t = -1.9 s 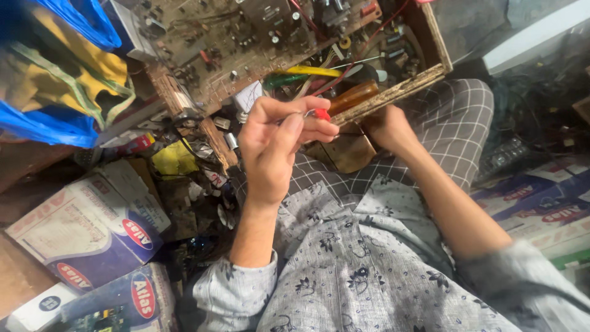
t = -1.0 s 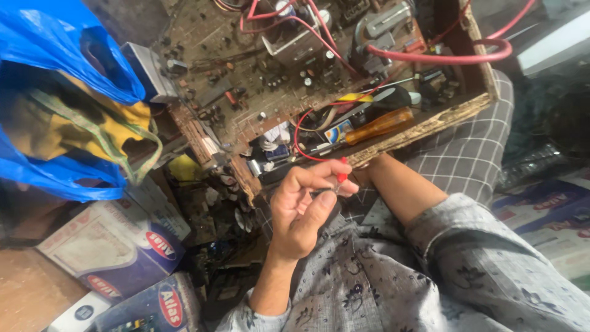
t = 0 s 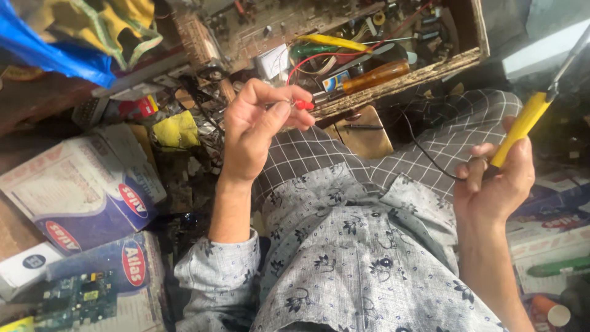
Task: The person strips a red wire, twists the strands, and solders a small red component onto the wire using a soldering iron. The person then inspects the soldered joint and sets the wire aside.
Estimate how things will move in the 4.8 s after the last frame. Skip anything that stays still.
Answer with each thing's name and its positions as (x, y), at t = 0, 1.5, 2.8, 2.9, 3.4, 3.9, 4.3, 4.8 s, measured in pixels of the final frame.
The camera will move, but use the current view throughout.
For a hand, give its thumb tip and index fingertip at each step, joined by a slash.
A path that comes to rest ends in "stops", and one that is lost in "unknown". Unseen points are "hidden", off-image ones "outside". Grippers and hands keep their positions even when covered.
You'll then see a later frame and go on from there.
yellow-handled soldering iron: (533, 113) (438, 84) (402, 85) (401, 87) (396, 89) (389, 90) stops
red probe with red wire: (303, 105) (310, 105) (328, 111) (328, 112) (325, 111) stops
small black electronic component: (279, 104) (290, 102) (299, 110) (294, 111) (299, 110) (299, 105) (289, 102) (290, 102)
left hand: (281, 104)/(284, 101) (282, 99)/(287, 104) (308, 116)/(307, 105) (303, 118)/(299, 106) (310, 114)/(310, 100) (300, 114)/(297, 113) (293, 111)/(283, 114) (295, 111)/(291, 95)
right hand: (525, 146)/(507, 125) (375, 119)/(409, 101) (338, 113)/(372, 98) (336, 114)/(372, 99) (333, 115)/(369, 103) (328, 119)/(363, 105) stops

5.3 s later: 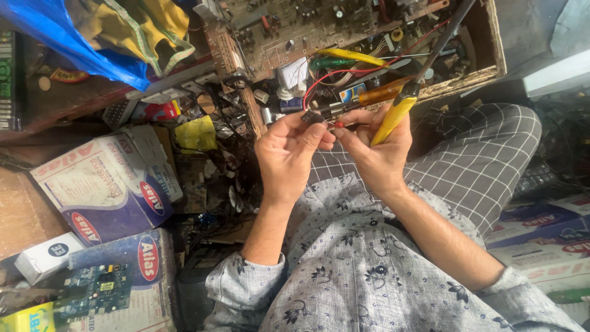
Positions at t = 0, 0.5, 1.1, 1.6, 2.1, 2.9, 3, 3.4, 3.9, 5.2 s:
yellow-handled soldering iron: (401, 107) (403, 108) (403, 110) (396, 113) (464, 162) (509, 170) (504, 173) (443, 184) (417, 186) (406, 191)
right hand: (342, 131)/(376, 121) (343, 130)/(376, 120) (346, 125)/(374, 114) (345, 127)/(373, 119) (463, 184)/(466, 151) (514, 205)/(527, 177) (515, 203)/(529, 175) (455, 197)/(461, 177) (437, 197)/(433, 180) (419, 207)/(417, 187)

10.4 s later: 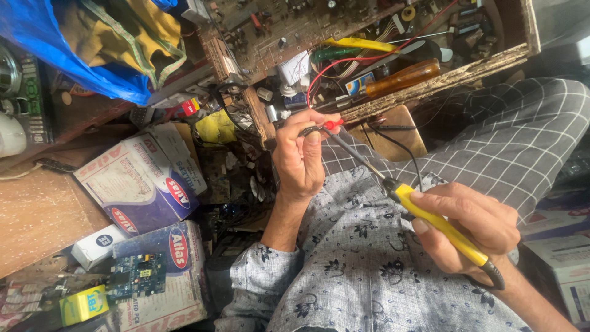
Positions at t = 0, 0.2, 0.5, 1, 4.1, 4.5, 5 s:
yellow-handled soldering iron: (407, 196) (406, 197) (405, 197) (416, 196) (386, 179) (411, 187) (409, 191)
left hand: (316, 134)/(313, 122) (316, 134)/(312, 122) (317, 134)/(313, 123) (314, 132)/(312, 121) (312, 111)/(305, 99) (317, 128)/(320, 118) (314, 131)/(314, 118)
right hand: (419, 213)/(418, 194) (419, 215)/(418, 195) (419, 214)/(417, 194) (429, 212)/(426, 192) (395, 213)/(391, 185) (425, 205)/(424, 183) (425, 207)/(419, 184)

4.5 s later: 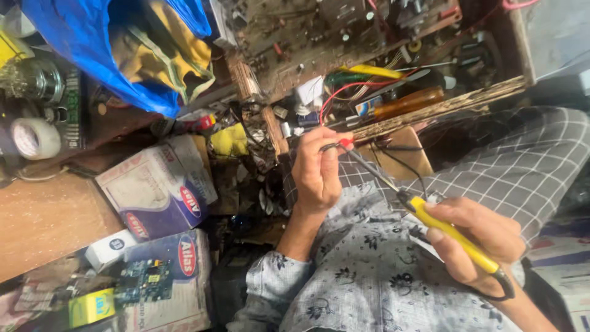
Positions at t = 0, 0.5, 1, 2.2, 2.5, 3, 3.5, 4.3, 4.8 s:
yellow-handled soldering iron: (421, 207) (419, 211) (418, 211) (430, 206) (420, 208) (413, 213) stops
right hand: (435, 225)/(433, 204) (435, 227)/(429, 205) (432, 230)/(428, 208) (443, 224)/(441, 203) (437, 225)/(433, 206) (426, 231)/(422, 211) stops

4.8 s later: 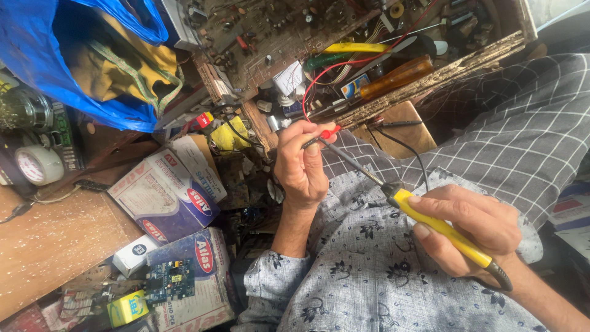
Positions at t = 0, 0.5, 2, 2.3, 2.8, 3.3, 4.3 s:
yellow-handled soldering iron: (406, 200) (406, 200) (408, 199) (408, 199) (407, 199) (407, 200) (451, 185)
right hand: (419, 219)/(415, 196) (419, 219)/(415, 196) (421, 216)/(417, 195) (422, 217)/(417, 195) (422, 217)/(416, 195) (421, 216)/(416, 195) (462, 204)/(465, 181)

